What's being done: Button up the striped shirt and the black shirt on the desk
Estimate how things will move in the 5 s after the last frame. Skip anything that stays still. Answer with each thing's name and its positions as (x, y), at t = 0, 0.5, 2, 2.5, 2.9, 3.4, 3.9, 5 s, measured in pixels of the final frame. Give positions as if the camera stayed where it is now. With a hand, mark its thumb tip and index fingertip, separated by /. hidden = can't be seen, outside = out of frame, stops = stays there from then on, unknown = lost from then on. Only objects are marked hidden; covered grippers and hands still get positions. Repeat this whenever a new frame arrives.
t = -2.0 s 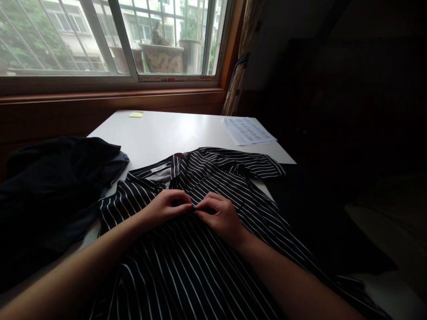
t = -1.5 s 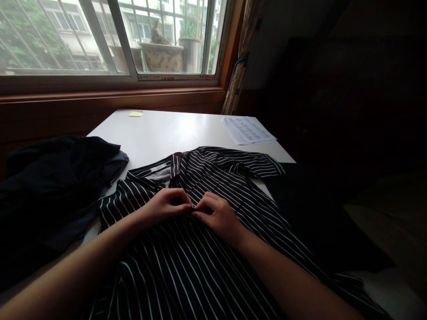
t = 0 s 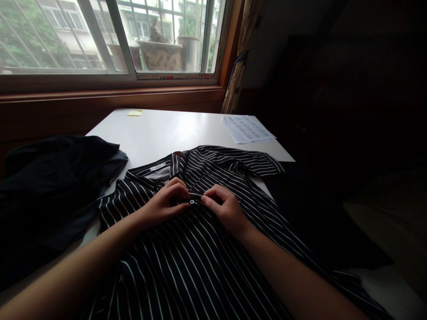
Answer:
left hand: (190, 205)/(189, 199) (191, 206)/(196, 201) (181, 192)/(183, 193) (176, 189)/(177, 188) (176, 189)/(181, 180) (170, 177)/(170, 177) (194, 198)/(202, 194) (210, 200)/(207, 202)
right hand: (204, 198)/(205, 201) (211, 191)/(211, 192) (208, 177)/(208, 182) (206, 174)/(209, 177) (201, 216)/(201, 208) (206, 209)/(206, 208) (213, 204)/(211, 207) (210, 208)/(211, 208)

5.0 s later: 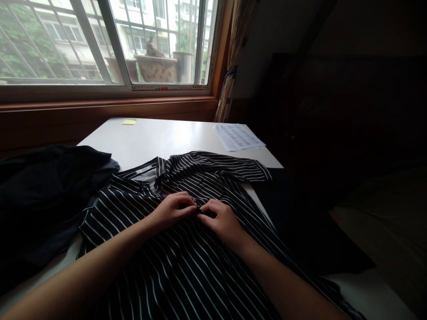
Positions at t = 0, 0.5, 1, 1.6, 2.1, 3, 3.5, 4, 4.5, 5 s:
left hand: (198, 208)/(196, 210) (196, 208)/(194, 211) (196, 207)/(194, 210) (197, 210)/(196, 213) (197, 210)/(192, 214) (197, 209)/(190, 213) (197, 209)/(191, 213) (197, 209)/(195, 211) (198, 214)/(193, 211) (194, 213)/(189, 216)

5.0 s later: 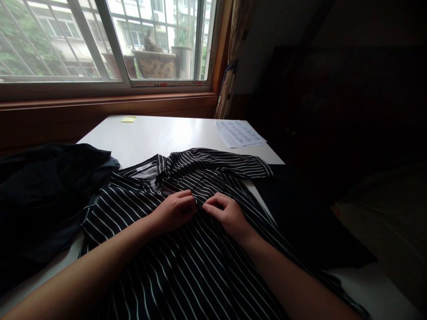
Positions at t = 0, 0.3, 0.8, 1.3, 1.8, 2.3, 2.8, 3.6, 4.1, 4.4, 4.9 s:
left hand: (195, 210)/(190, 213) (194, 209)/(189, 214) (197, 207)/(199, 204) (197, 208)/(198, 210) (198, 210)/(199, 211) (199, 210)/(198, 212) (198, 208)/(197, 211) (196, 204)/(196, 198) (194, 208)/(198, 206) (192, 207)/(196, 202) (183, 196)/(186, 191)
right hand: (205, 206)/(206, 210) (207, 204)/(207, 208) (205, 206)/(205, 209) (204, 208)/(203, 211) (203, 206)/(205, 211) (203, 204)/(204, 209) (202, 215)/(202, 214) (202, 207)/(205, 208) (219, 190)/(217, 195) (219, 189)/(218, 193) (208, 182)/(209, 181)

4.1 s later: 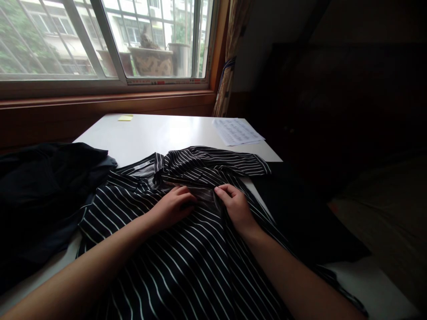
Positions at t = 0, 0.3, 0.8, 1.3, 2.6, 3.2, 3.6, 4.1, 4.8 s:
left hand: (192, 206)/(197, 204) (190, 205)/(195, 200) (181, 194)/(185, 189) (179, 192)/(176, 188) (205, 215)/(201, 219) (206, 214)/(206, 216) (205, 215)/(208, 216) (205, 216)/(200, 220) (204, 213)/(206, 214)
right hand: (217, 188)/(215, 193) (218, 187)/(216, 191) (207, 180)/(208, 179) (203, 222)/(206, 216) (211, 210)/(211, 214) (212, 212)/(211, 217) (210, 212)/(210, 218) (209, 217)/(208, 215) (211, 213)/(210, 217)

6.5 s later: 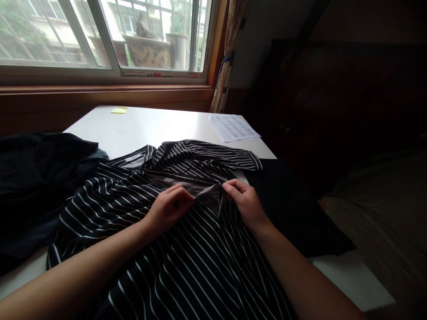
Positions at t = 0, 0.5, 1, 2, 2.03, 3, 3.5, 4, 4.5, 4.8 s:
black shirt with white stripes: (182, 231) (181, 230) (177, 232) (175, 237) (175, 237) (181, 229) stops
left hand: (193, 201)/(192, 202) (190, 196)/(188, 196) (181, 185)/(177, 185) (195, 208)/(197, 206) (195, 207)/(196, 206) (197, 204)/(196, 206) (198, 207)/(197, 209) stops
right hand: (225, 184)/(223, 190) (225, 183)/(228, 185) (202, 224)/(209, 215) (205, 204)/(203, 209) (205, 203)/(203, 208) (201, 210)/(197, 208) (204, 211)/(199, 209) (206, 212)/(199, 208) (206, 210)/(204, 204) (205, 210)/(204, 205)

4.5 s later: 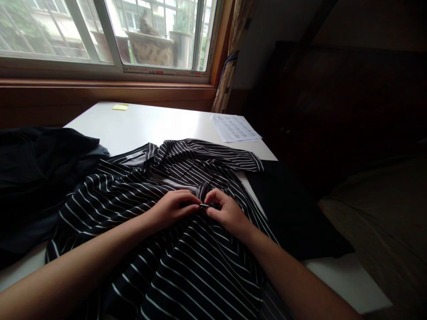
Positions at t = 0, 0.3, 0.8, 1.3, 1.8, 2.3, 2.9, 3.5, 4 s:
right hand: (207, 210)/(206, 204) (206, 210)/(206, 205) (206, 210)/(205, 206) (206, 208)/(207, 205) (205, 208)/(207, 205) (206, 209)/(206, 206) (206, 209)/(206, 205) (231, 183)/(230, 183) (237, 178)/(235, 177)

